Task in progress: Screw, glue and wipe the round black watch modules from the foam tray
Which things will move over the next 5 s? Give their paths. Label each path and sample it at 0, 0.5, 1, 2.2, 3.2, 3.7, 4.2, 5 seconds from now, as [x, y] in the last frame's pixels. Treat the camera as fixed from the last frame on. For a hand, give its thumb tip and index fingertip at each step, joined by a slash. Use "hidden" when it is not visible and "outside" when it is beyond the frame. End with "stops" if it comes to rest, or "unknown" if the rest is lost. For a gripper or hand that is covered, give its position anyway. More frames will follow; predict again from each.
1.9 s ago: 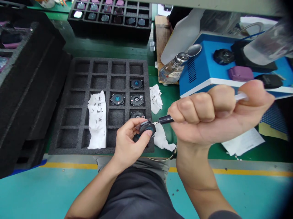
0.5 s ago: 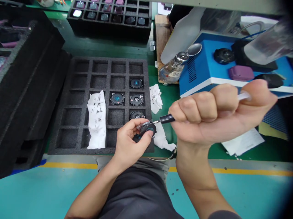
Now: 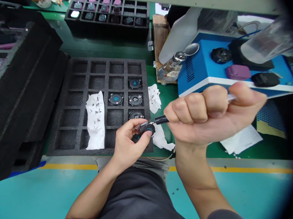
round black watch module: [147, 129] [146, 129] [146, 128] [135, 120] [130, 112] [131, 118] [141, 120] [178, 121]
glue syringe with white plunger: [192, 110] [194, 110] [195, 110] [178, 85] [166, 106] stops
clear flexible tube with nozzle: hidden hidden hidden [190, 150] [234, 150] [240, 176] outside [287, 155]
left hand: [151, 132]/[148, 123] [150, 132]/[147, 123] [149, 132]/[146, 122] [139, 120]/[131, 111] [140, 114]/[125, 103] [139, 127]/[127, 110] [148, 133]/[139, 112] [183, 129]/[174, 116]
right hand: [247, 84]/[215, 112] [258, 84]/[220, 111] [253, 79]/[220, 113] [191, 78]/[172, 76] [180, 148]/[172, 143] [201, 168]/[197, 162] [266, 175]/[259, 163] [220, 134]/[229, 128]

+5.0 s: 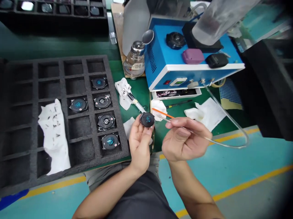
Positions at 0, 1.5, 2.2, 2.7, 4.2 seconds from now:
clear flexible tube with nozzle: [229, 146] [204, 123] [218, 128] [225, 136] [227, 128]
right hand: [180, 129]/[185, 121] [171, 120]/[167, 115] [167, 122]/[164, 117] [163, 124]/[159, 120] [166, 121]/[162, 118]

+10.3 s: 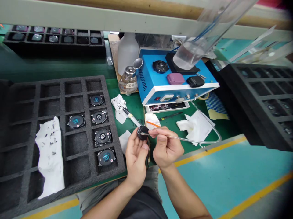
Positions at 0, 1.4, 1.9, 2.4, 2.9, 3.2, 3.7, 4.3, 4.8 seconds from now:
clear flexible tube with nozzle: [208, 142] [208, 143] [207, 145] [204, 148] [205, 150] [205, 149] [205, 148] [205, 147] [206, 145]

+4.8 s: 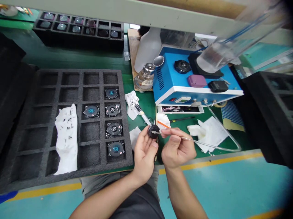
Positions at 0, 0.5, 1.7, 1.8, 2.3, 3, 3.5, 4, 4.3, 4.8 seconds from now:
round black watch module: [153, 131] [154, 131] [154, 130] [154, 130] [154, 130] [153, 129] [159, 141] [118, 146] [111, 138] [114, 143]
clear flexible tube with nozzle: [227, 150] [225, 149] [220, 149] [221, 150] [222, 149] [220, 148] [216, 155] [203, 156] [190, 151] [188, 142]
left hand: [157, 141]/[150, 126] [157, 140]/[150, 126] [156, 139]/[150, 125] [156, 139]/[150, 125] [156, 139]/[150, 126] [158, 140]/[149, 125] [170, 147]/[156, 134] [127, 150]/[112, 138] [118, 140]/[105, 125] [122, 147]/[111, 139]
right hand: [173, 136]/[170, 132] [172, 136]/[169, 132] [172, 134]/[168, 131] [172, 134]/[169, 131] [172, 135]/[169, 131] [172, 136]/[169, 131] [180, 157]/[176, 154] [171, 169]/[163, 165] [175, 171]/[168, 173] [152, 123]/[148, 119]

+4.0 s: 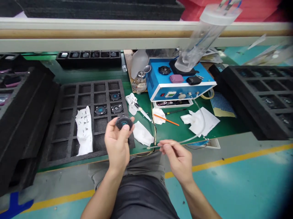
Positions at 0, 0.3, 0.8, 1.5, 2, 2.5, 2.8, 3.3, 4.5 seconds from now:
round black watch module: [124, 123] [119, 120] [121, 124] [126, 128] [127, 128] [127, 128] stops
glue syringe with white plunger: [142, 111] [142, 111] [143, 110] [135, 95] [136, 97] [154, 103] [151, 110] stops
clear flexible tube with nozzle: [195, 137] [183, 134] [181, 127] [181, 127] [181, 127] hidden hidden hidden hidden
left hand: [130, 124]/[120, 120] [124, 120]/[114, 114] [127, 126]/[119, 123] [131, 130]/[129, 123] [131, 129]/[129, 123] [131, 129]/[130, 124] stops
right hand: [166, 143]/[160, 143] [166, 141]/[163, 147] [149, 115]/[147, 113] [130, 89]/[129, 90] [136, 91]/[134, 92] [169, 79]/[167, 109] [159, 89]/[162, 114] [158, 94]/[163, 115] [160, 95]/[164, 114]

